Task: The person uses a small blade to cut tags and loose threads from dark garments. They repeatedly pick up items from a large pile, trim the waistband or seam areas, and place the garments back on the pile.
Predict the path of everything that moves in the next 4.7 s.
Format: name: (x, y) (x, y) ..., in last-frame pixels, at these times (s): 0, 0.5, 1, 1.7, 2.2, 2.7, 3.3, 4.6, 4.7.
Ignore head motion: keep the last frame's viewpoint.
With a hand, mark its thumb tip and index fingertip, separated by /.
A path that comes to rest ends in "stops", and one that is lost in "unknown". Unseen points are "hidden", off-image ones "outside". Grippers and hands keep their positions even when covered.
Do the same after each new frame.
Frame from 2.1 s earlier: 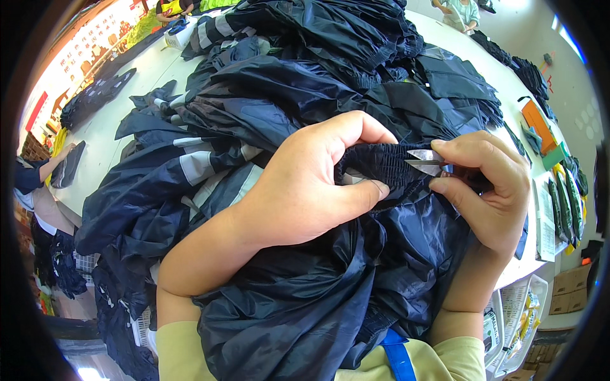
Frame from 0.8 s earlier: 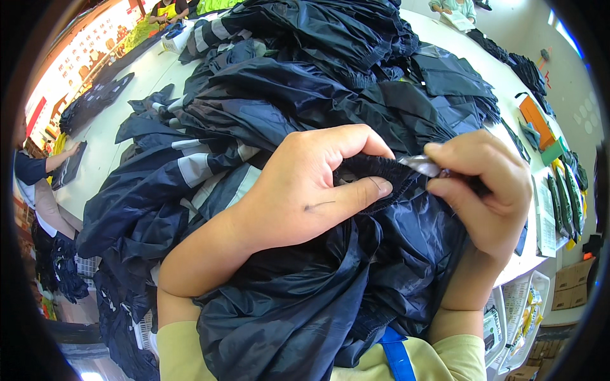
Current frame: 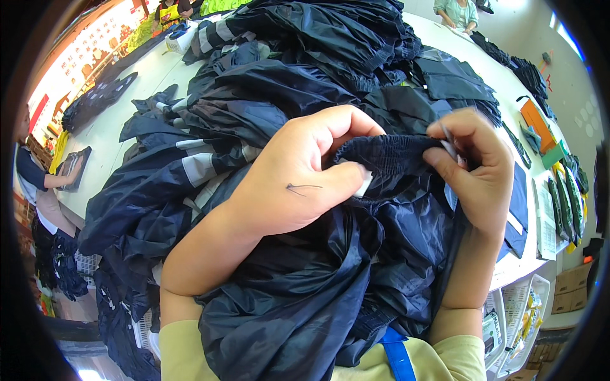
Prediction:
metal thread snips: (453, 150) (398, 224) (408, 204) (396, 225) (409, 222) (435, 182) (438, 194) (430, 209) (426, 179)
navy rain pants with elastic waistband: (400, 190) (392, 155) (376, 188) (374, 179) (373, 185) (384, 194) (388, 194) (375, 181) (389, 204)
left hand: (366, 178)/(382, 143) (339, 152)/(365, 111) (347, 191)/(382, 77) (342, 168)/(372, 85) (346, 208)/(379, 84) (355, 219)/(381, 103) (359, 182)/(361, 86) (382, 198)/(395, 147) (364, 193)/(392, 135)
right hand: (423, 163)/(439, 130) (379, 216)/(391, 196) (382, 189)/(412, 161) (383, 220)/(397, 196) (373, 204)/(381, 168) (399, 176)/(407, 168) (413, 229)/(436, 170) (389, 263)/(422, 163) (391, 211)/(430, 164)

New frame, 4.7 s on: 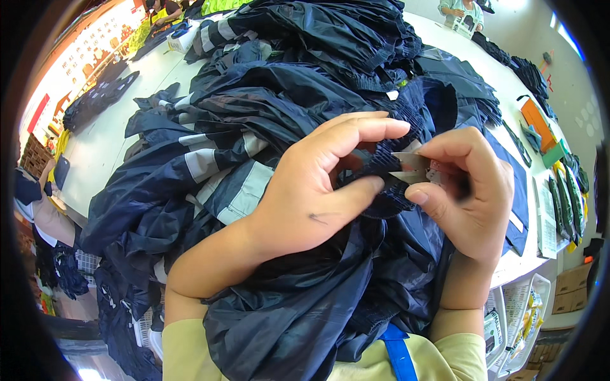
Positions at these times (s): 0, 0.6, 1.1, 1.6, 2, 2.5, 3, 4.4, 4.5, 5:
metal thread snips: (427, 170) (433, 168) (431, 157) (432, 145) (436, 148) (464, 175) (464, 171) (558, 152) (574, 201) (552, 173)
navy rain pants with elastic waistband: (391, 195) (386, 184) (384, 182) (385, 181) (386, 180) (392, 182) (396, 187) (391, 173) (390, 179) (392, 182)
left hand: (366, 186)/(394, 128) (353, 186)/(389, 105) (352, 188)/(382, 97) (355, 192)/(379, 91) (356, 193)/(378, 95) (362, 198)/(387, 104) (363, 205)/(394, 120) (345, 194)/(379, 108) (352, 190)/(384, 111) (361, 190)/(385, 121)
right hand: (393, 201)/(431, 155) (419, 180)/(448, 164) (415, 171)/(447, 155) (409, 161)/(440, 144) (418, 162)/(450, 145) (427, 169)/(448, 151) (435, 162)/(439, 155) (519, 160)/(514, 173) (573, 221)/(545, 221) (522, 170)/(496, 173)

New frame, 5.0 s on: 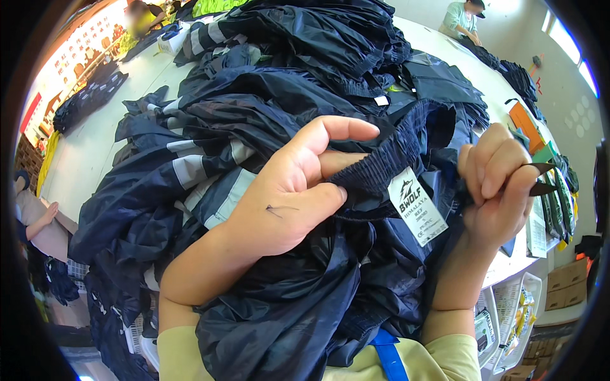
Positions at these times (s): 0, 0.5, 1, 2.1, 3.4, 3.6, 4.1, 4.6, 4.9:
metal thread snips: (536, 179) (437, 252) (398, 205) (389, 210) (398, 202) (387, 208) (339, 108) (357, 227) (484, 57)
navy rain pants with elastic waistband: (376, 190) (377, 198) (348, 195) (340, 193) (349, 198) (344, 198) (333, 196) (312, 158) (332, 122)
left hand: (346, 198)/(369, 130) (337, 206)/(343, 210) (327, 194)/(305, 204) (336, 196)/(305, 206) (344, 210)/(321, 213) (343, 211)/(322, 213) (381, 329)/(395, 310) (200, 131)/(210, 115) (210, 64)/(227, 37)
right hand: (505, 177)/(479, 179) (406, 290)/(413, 230) (390, 230)/(401, 189) (376, 250)/(403, 197) (379, 229)/(400, 190) (375, 235)/(392, 198) (328, 118)/(323, 127) (354, 232)/(339, 222) (465, 53)/(440, 63)

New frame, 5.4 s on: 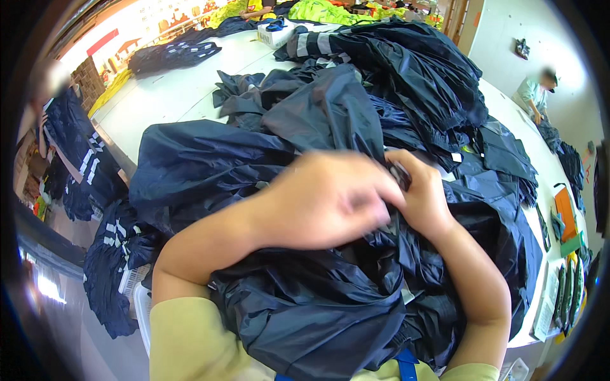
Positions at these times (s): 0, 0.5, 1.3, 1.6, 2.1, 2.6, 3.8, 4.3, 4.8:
metal thread snips: (400, 175) (422, 162) (418, 131) (414, 145) (430, 157) (418, 159) (360, 256) (441, 134) (408, 156)
navy rain pants with elastic waistband: (348, 129) (351, 155) (349, 164) (346, 175) (372, 198) (370, 218) (313, 213) (374, 188) (362, 207)
left hand: (375, 222)/(398, 181) (287, 112)/(286, 94) (290, 108)/(283, 74) (301, 90)/(288, 95) (362, 165)/(359, 121) (371, 177)/(376, 137) (303, 109)/(300, 95) (347, 178)/(364, 131) (382, 133)/(369, 112)
right hand: (382, 181)/(386, 157) (432, 159)/(445, 126) (374, 143)/(391, 139) (383, 163)/(392, 158) (424, 173)/(446, 140) (414, 181)/(434, 149) (369, 246)/(343, 237) (418, 138)/(417, 110) (367, 170)/(381, 138)

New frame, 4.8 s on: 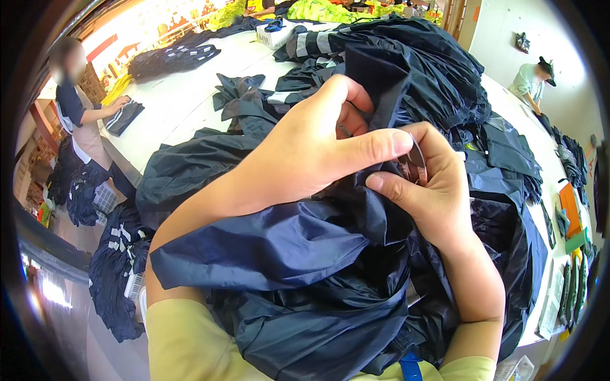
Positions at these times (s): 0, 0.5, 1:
metal thread snips: (414, 162) (460, 144) (468, 138)
navy rain pants with elastic waistband: (367, 214) (383, 191) (392, 190)
left hand: (386, 139)/(374, 116) (329, 136)/(342, 116) (323, 182)/(323, 110)
right hand: (372, 177)/(386, 144) (441, 154)/(433, 140) (457, 147)/(443, 129)

